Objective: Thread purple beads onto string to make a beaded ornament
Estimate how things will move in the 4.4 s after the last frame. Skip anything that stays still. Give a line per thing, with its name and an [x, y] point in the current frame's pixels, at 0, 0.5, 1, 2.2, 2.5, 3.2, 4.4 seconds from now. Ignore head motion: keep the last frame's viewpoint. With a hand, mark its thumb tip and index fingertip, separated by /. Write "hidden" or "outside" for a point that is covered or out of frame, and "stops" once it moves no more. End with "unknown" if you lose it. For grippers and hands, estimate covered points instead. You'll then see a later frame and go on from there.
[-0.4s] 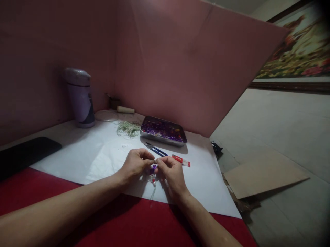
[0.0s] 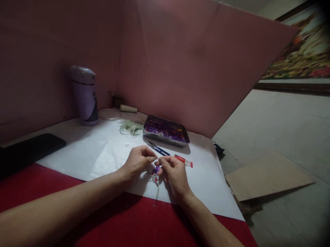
left hand: [158, 159]/[156, 158] [162, 158]/[159, 156] [160, 162]/[159, 163] [156, 161]/[156, 158] [161, 160]/[159, 160] [160, 161]/[159, 165] [160, 161]/[158, 162]
right hand: [161, 157]/[159, 162] [161, 157]/[160, 160] [162, 160]/[163, 156] [163, 159]/[168, 153] [163, 159]/[168, 154] [163, 158]/[167, 153] [162, 161]/[163, 153]

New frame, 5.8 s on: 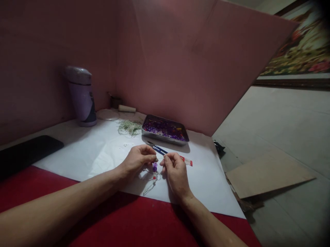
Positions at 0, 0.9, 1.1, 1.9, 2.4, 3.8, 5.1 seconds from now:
right hand: [166, 155]/[166, 159] [160, 160]/[157, 164] [160, 160]/[158, 164] [160, 159]/[159, 163] [162, 158]/[159, 162] [159, 164]/[159, 170] [160, 159]/[161, 161]

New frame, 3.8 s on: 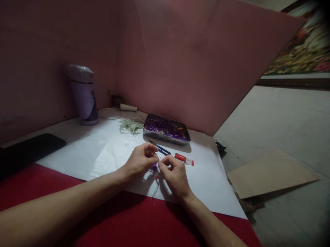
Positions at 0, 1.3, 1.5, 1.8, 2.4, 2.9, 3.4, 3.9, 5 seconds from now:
left hand: [160, 160]/[157, 151] [158, 157]/[157, 157] [158, 157]/[156, 157] [159, 157]/[161, 155] [159, 160]/[158, 161] stops
right hand: [160, 163]/[161, 169] [162, 158]/[162, 161] [162, 158]/[162, 159] [163, 158]/[162, 159] [161, 159]/[161, 157] [158, 160]/[157, 163] [160, 159]/[160, 163] stops

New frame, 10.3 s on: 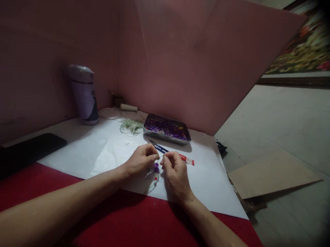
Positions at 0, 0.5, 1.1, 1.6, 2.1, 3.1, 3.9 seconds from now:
left hand: [160, 156]/[158, 156] [160, 156]/[156, 156] [161, 159]/[159, 154] [162, 157]/[157, 151] [164, 159]/[158, 152] [161, 158]/[156, 149] [160, 155]/[154, 148]
right hand: [165, 157]/[164, 159] [165, 157]/[163, 158] [162, 158]/[161, 162] [161, 160]/[160, 166] [162, 158]/[161, 161] stops

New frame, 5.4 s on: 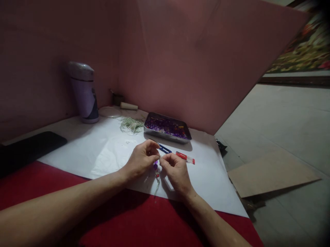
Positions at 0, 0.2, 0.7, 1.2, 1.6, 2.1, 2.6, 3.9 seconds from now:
left hand: [160, 157]/[159, 149] [158, 157]/[160, 150] [158, 158]/[160, 151] [162, 155]/[159, 156] [161, 154]/[158, 155] [161, 156]/[157, 153] [161, 155]/[156, 152] [162, 159]/[160, 155]
right hand: [161, 159]/[162, 163] [161, 159]/[162, 164] [162, 158]/[162, 160] [161, 157]/[162, 160] [162, 156]/[163, 158] [163, 157]/[165, 156] [159, 159]/[156, 162] [161, 159]/[160, 162]

